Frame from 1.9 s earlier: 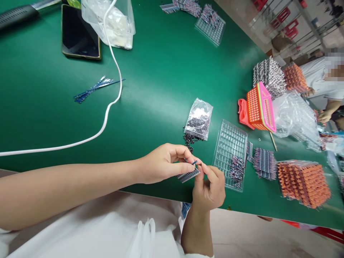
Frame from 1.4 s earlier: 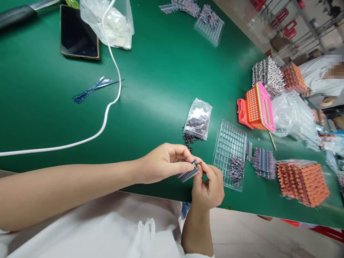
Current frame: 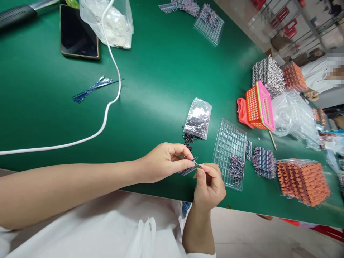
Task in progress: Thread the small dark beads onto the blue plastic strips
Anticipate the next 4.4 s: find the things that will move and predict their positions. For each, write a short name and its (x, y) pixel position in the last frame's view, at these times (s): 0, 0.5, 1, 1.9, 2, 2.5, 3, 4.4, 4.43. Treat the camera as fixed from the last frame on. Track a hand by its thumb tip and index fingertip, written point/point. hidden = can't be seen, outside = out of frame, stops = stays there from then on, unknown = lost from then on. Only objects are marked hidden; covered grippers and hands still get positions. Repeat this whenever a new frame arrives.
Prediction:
bunch of blue plastic strips: (188, 169) (188, 169) (188, 168) (182, 176) stops

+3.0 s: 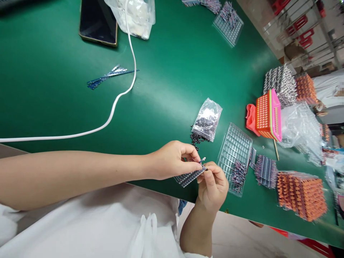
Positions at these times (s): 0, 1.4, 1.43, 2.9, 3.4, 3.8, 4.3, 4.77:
left hand: (201, 170)/(200, 167) (203, 172)/(199, 170) (203, 172)/(199, 170) (200, 173)/(195, 174) (200, 172)/(193, 174) (198, 172)/(193, 175) stops
right hand: (208, 170)/(205, 170) (205, 175)/(202, 175) (205, 175)/(202, 175) (199, 175)/(199, 174) (198, 175)/(198, 174) (198, 175)/(198, 174) stops

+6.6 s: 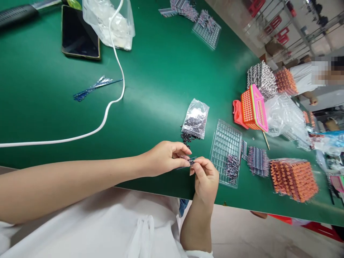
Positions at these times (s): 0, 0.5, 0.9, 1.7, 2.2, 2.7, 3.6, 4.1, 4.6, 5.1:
bunch of blue plastic strips: (184, 164) (182, 173) (181, 159) (179, 149) stops
single beaded blue strip: (193, 159) (192, 167) (239, 165) hidden hidden hidden hidden hidden hidden hidden
left hand: (190, 164)/(192, 158) (190, 168)/(187, 173) (193, 153)/(186, 156) (189, 142)/(184, 142) stops
right hand: (195, 163)/(194, 163) (193, 166)/(190, 166) (244, 169)/(242, 167) (189, 164)/(185, 158) (189, 165)/(183, 154) (190, 165)/(183, 157) (193, 166)/(184, 158) (192, 166)/(183, 159) stops

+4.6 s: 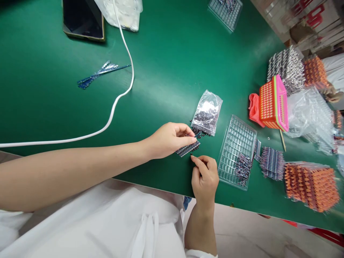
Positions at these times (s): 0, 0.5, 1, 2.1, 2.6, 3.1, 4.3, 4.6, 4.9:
bunch of blue plastic strips: (188, 148) (188, 148) (188, 148) (196, 160) (193, 162) (193, 164) (195, 163) (195, 164) (194, 166)
small dark bead: (191, 155) (190, 156) (192, 154) (206, 161) (208, 159) (210, 159) (207, 160) stops
left hand: (198, 141)/(194, 142) (199, 140)/(194, 142) (200, 141)/(195, 142) (203, 157)/(201, 159) (201, 167)/(202, 171) (201, 167)/(203, 170) (202, 163)/(200, 165) (205, 158)/(200, 157) (204, 162)/(200, 160)
right hand: (199, 165)/(191, 157) (198, 165)/(189, 155) (198, 163)/(193, 154) (210, 163)/(206, 164) (209, 163)/(206, 161) (209, 165)/(210, 161) (205, 163)/(207, 161) (208, 167)/(208, 164) (206, 166)/(205, 163)

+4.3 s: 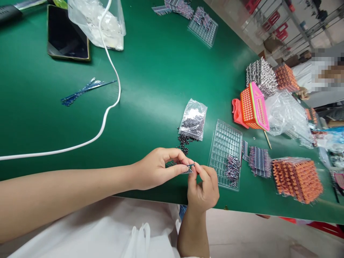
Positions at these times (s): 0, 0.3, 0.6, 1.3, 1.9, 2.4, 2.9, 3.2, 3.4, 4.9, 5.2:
bunch of blue plastic strips: (183, 168) (182, 170) (182, 172) (183, 172) (178, 177) (177, 179) (179, 175) (181, 176) (181, 176) (178, 182) (176, 182)
left hand: (188, 168)/(187, 170) (190, 163)/(186, 163) (190, 166)/(186, 165) (189, 167)/(187, 167) (190, 169)/(186, 168) (190, 170)/(189, 164) (190, 168)/(186, 169) (189, 169)/(186, 169) (189, 169)/(186, 169) (190, 174)/(186, 174) (189, 173)/(184, 174)
right hand: (193, 168)/(194, 165) (196, 171)/(195, 168) (194, 171)/(193, 168) (194, 171)/(193, 169) (193, 171)/(191, 171) (193, 171)/(192, 171) (192, 172)/(191, 172) (193, 172)/(193, 171) (193, 172)/(193, 172) (191, 176)/(190, 175) (191, 176)/(189, 175)

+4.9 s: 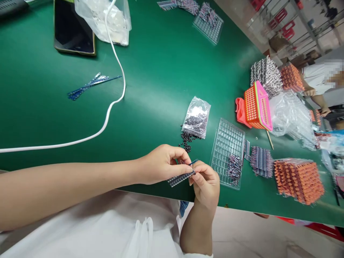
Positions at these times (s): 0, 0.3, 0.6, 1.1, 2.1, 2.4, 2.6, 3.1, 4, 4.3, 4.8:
bunch of blue plastic strips: (181, 178) (179, 178) (178, 178) (178, 179) (177, 180) (176, 181) (176, 180) (176, 180) (184, 168) (182, 170) (182, 161)
single beaded blue strip: hidden hidden hidden hidden hidden hidden hidden hidden (193, 159) (192, 164) (229, 168)
left hand: (194, 171)/(189, 171) (193, 170)/(187, 171) (192, 171)/(187, 171) (191, 173)/(186, 173) (188, 171)/(184, 175) (187, 173)/(183, 177) (187, 173)/(182, 176) (187, 172)/(182, 176) (189, 165)/(191, 162) (190, 166)/(186, 171) (191, 156)/(185, 158)
right hand: (193, 173)/(193, 172) (193, 173)/(191, 172) (193, 172)/(191, 172) (191, 175)/(191, 174) (189, 174)/(190, 172) (189, 175)/(190, 173) (189, 175)/(189, 173) (188, 175)/(188, 172) (195, 167)/(194, 167) (194, 169)/(192, 169) (229, 173)/(227, 171)

